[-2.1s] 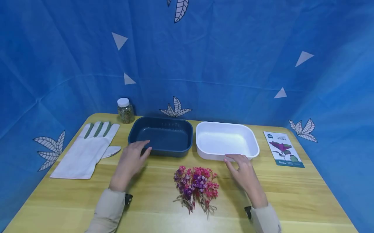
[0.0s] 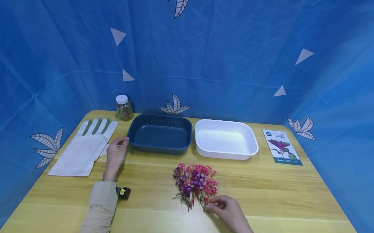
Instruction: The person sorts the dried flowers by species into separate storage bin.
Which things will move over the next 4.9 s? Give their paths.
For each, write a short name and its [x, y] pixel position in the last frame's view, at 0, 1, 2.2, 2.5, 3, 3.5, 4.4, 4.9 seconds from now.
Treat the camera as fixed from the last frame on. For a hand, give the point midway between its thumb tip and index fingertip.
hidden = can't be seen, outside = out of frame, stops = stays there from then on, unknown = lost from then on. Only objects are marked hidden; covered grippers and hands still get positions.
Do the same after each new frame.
small pink dried flower sprig: [211, 190] [212, 187] [211, 184] [210, 182] [208, 179] [210, 177] [203, 154] [190, 133]
right hand: [208, 203] [208, 201] [214, 202] [215, 201] [216, 197] [217, 194] [209, 168] [196, 146]

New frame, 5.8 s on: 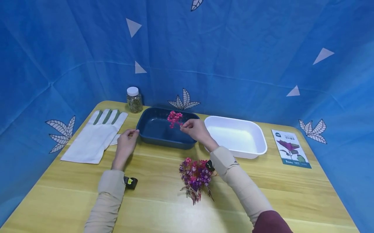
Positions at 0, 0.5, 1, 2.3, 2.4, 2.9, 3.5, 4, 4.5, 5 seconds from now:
small pink dried flower sprig: [175, 119] [154, 128] stops
dense pink dried flower sprig: [202, 167] [202, 167] [202, 167] [202, 167] [202, 167] [202, 167] [202, 167] [210, 168] [208, 167] [207, 167]
right hand: [183, 129] [180, 129] [181, 127] [205, 149] [206, 151] [216, 165] [211, 184] [209, 184] stops

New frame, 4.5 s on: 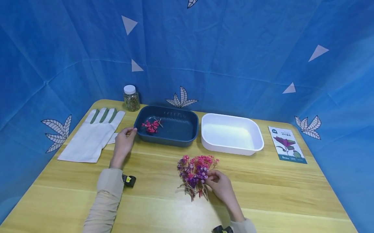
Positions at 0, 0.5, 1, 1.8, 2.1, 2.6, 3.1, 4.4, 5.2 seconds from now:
dense pink dried flower sprig: [206, 164] [204, 164] [204, 163] [205, 156] [206, 154] [203, 147] [194, 129] [168, 128] [168, 128]
right hand: [207, 178] [206, 178] [207, 177] [210, 166] [209, 165] [204, 159] [196, 139] [182, 128] [190, 134]

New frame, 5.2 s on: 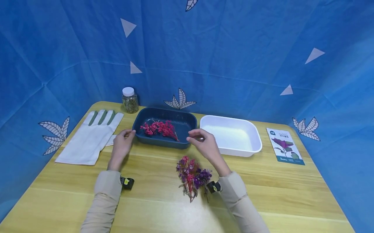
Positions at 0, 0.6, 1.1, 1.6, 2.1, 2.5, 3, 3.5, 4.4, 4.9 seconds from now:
right hand: [189, 135] [194, 159] [188, 183] [191, 187] [190, 190] [187, 189] [187, 188] [188, 186] [188, 185] [193, 185]

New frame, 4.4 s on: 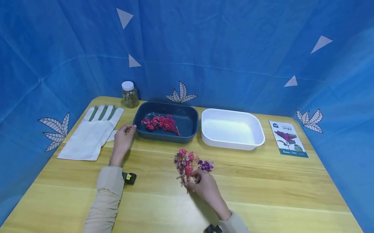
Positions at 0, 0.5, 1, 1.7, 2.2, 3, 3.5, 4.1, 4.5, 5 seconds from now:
branched pink dried flower sprig: [188, 164] [187, 163] [200, 158] [209, 155] [208, 155] [201, 141] [193, 124] [180, 113] [176, 121] [176, 121]
right hand: [190, 180] [195, 180] [198, 177] [201, 172] [203, 170] [199, 160] [194, 139] [188, 126] [189, 129] [194, 131]

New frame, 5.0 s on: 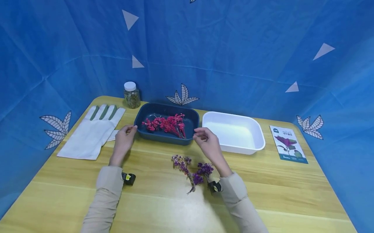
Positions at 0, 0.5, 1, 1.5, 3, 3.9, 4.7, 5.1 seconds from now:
slender purple dried flower sprig: [183, 166] [183, 166] [183, 166] [183, 166] [183, 168] [186, 161] [190, 154] [197, 139]
left hand: [138, 126] [136, 124] [137, 120] [161, 126] [182, 164] [183, 159] [187, 153] [194, 140]
right hand: [195, 133] [213, 140] [242, 140] [260, 141] [264, 144] stops

